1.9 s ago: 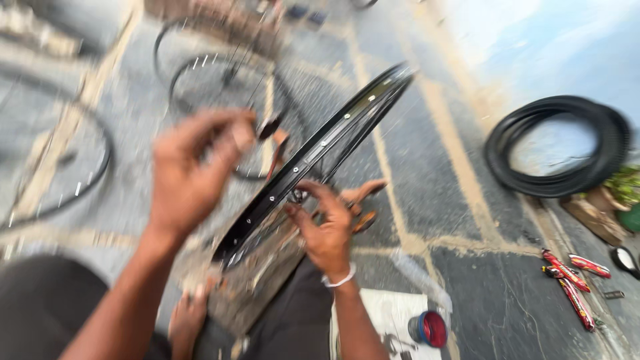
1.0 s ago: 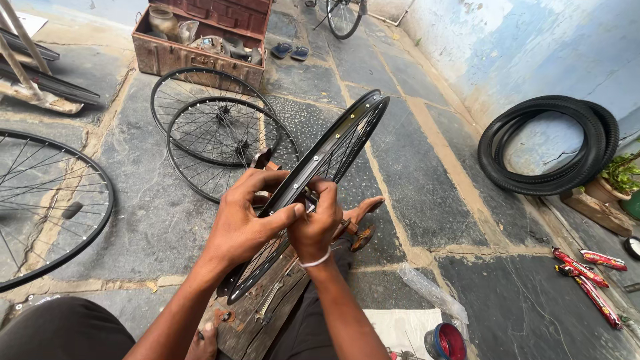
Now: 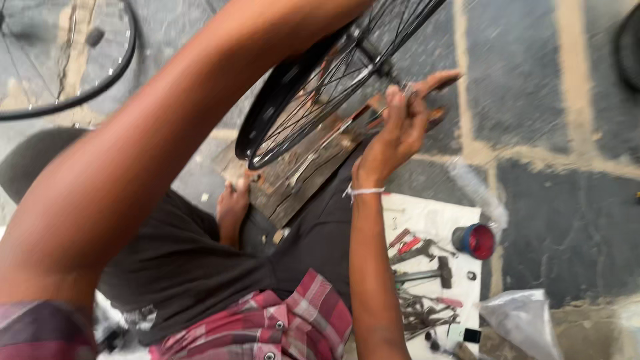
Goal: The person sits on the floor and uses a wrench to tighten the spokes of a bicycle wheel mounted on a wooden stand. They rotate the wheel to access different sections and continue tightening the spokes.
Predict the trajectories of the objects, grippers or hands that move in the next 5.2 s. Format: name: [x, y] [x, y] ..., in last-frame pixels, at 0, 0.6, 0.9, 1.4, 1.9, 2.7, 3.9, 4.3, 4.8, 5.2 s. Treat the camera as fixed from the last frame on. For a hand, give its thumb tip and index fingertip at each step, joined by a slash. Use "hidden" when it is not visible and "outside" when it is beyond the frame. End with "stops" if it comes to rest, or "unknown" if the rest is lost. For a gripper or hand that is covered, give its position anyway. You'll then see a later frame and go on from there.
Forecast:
black spoked bicycle wheel: [330, 80] [268, 107] [243, 123] [243, 125] [244, 125] [246, 123] outside outside outside outside
small round metal spoke wrench: [406, 92] [281, 151] [282, 148] [282, 145] [282, 147] [282, 147] [368, 28] [381, 40] [386, 28] [390, 18]
left hand: [297, 55]/[309, 20] [198, 136]/[201, 141] [209, 143]/[213, 150] [224, 144]/[230, 149] [227, 145]/[233, 150] [253, 155]/[240, 139] [343, 57]/outside [359, 50]/outside [352, 62]/outside [372, 39]/outside
right hand: [393, 100]/[391, 103] [278, 159]/[283, 150] [278, 157]/[282, 149] [278, 154]/[282, 148] [278, 156]/[281, 149] [278, 156]/[281, 149] [351, 33]/outside [352, 27]/outside [338, 58]/[367, 29] [370, 13]/outside

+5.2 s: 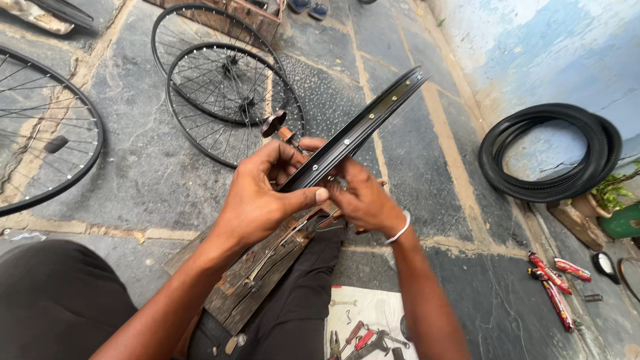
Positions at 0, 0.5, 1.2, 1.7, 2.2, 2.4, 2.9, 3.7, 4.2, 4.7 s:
black spoked bicycle wheel: [330, 160] [332, 167] [280, 196] [230, 237] [212, 255] [214, 254] [215, 253] [212, 255] [217, 252] [221, 252]
small round metal spoke wrench: [331, 181] [300, 235] [276, 277] [236, 266] [238, 263] stops
left hand: [323, 194]/[307, 168] [326, 189]/[315, 150] [144, 234]/[160, 237] [159, 257]/[158, 259] [175, 257]/[175, 261] [178, 259]/[179, 262] [183, 262]/[185, 265] [188, 276]/[189, 263] [210, 279]/[206, 253] [215, 268]/[208, 259]
right hand: [321, 180]/[315, 151] [315, 174]/[330, 154] [274, 282]/[278, 277] [233, 273]/[237, 266] [234, 271]/[238, 264] stops

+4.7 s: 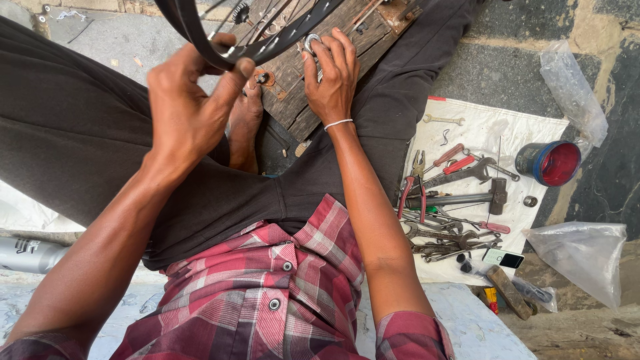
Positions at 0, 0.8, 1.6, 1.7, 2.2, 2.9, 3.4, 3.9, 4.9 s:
black spoked bicycle wheel: [248, 30] [266, 20] [250, 4] outside hidden hidden hidden outside [267, 0]
small round metal spoke wrench: [312, 44] [312, 43] [311, 41] [301, 48] hidden hidden outside outside [306, 50]
left hand: [242, 61]/[230, 42] [217, 18]/outside [214, 58]/[187, 28] [191, 70]/[131, 1] unknown
right hand: [307, 54]/[312, 43] [306, 54]/[312, 44] [304, 55]/[311, 43] [294, 58]/[304, 43] unknown

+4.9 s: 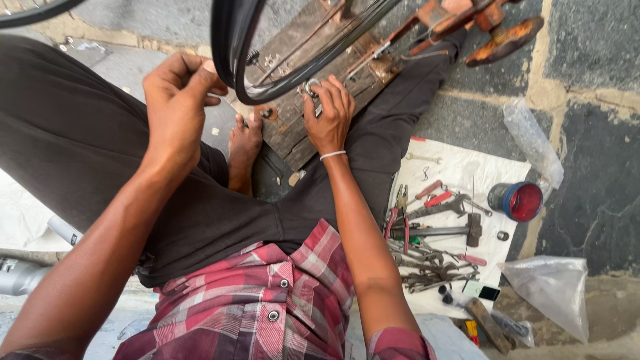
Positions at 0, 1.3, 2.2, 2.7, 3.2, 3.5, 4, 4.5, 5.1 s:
black spoked bicycle wheel: [290, 45] [289, 46] [313, 37] [273, 34] [298, 15] outside hidden outside outside
small round metal spoke wrench: [312, 88] [313, 88] [316, 82] [310, 85] [316, 84] [315, 136] [480, 21] outside hidden
left hand: [212, 66]/[218, 71] [267, 100]/[258, 82] [271, 5]/outside [260, 94]/[244, 70] [249, 88]/[234, 64] [244, 110]/[221, 51] [375, 71]/outside unknown
right hand: [307, 95]/[313, 88] [308, 96]/[313, 88] [310, 90]/[316, 83] [306, 92]/[311, 85] [310, 93]/[316, 85] [313, 144]/[321, 138] [456, 60]/[482, 30] outside outside

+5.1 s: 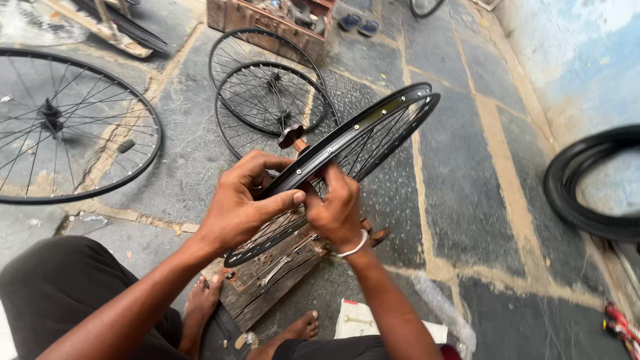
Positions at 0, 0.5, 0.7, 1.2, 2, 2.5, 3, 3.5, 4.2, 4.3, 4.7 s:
black spoked bicycle wheel: [330, 165] [336, 168] [333, 167] [334, 182] [237, 215] [218, 227] [203, 227] [205, 228] [207, 227] [208, 227] [214, 226]
small round metal spoke wrench: hidden hidden hidden [371, 183] [276, 264] [248, 263] stops
left hand: [299, 198]/[294, 167] [315, 207]/[321, 167] [316, 199]/[315, 156] [377, 139]/[365, 128] [151, 241]/[162, 251] [203, 262]/[202, 266] [206, 272]/[207, 269] [210, 269]/[208, 272] [214, 269]/[211, 274] [218, 271]/[214, 273] [229, 268]/[219, 255]
right hand: [301, 180]/[306, 167] [310, 201]/[317, 183] [310, 191]/[320, 174] [365, 184]/[365, 183] [275, 268]/[280, 267] [245, 270]/[249, 263] [248, 265]/[251, 259] unknown

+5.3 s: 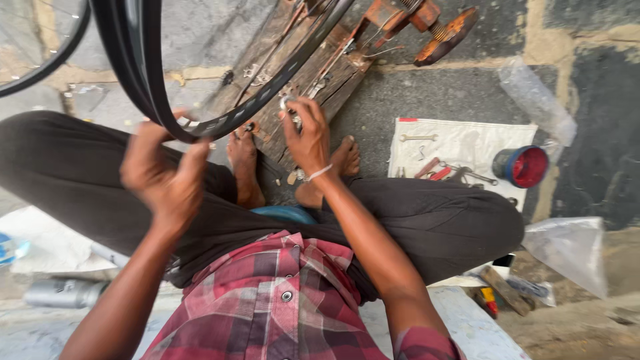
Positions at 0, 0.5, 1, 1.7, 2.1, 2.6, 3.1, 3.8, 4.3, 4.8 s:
black spoked bicycle wheel: [210, 60] outside outside outside outside [240, 51] outside outside outside outside
small round metal spoke wrench: [287, 104] [218, 55] [177, 65] [203, 74] [283, 13] outside [329, 135] [318, 123] stops
left hand: [208, 134]/[186, 112] [193, 117]/[100, 20] [132, 142]/[37, 33] [142, 134]/[62, 3] [147, 106]/outside outside outside [266, 56]/[243, 69] [264, 55]/[242, 70] [265, 58]/[243, 75]
right hand: [282, 112]/[288, 103] [209, 80]/[196, 22] [136, 93]/[88, 11] [119, 53]/outside [162, 110]/[194, 32] outside [333, 134]/[331, 136] [318, 123]/[319, 128] stops

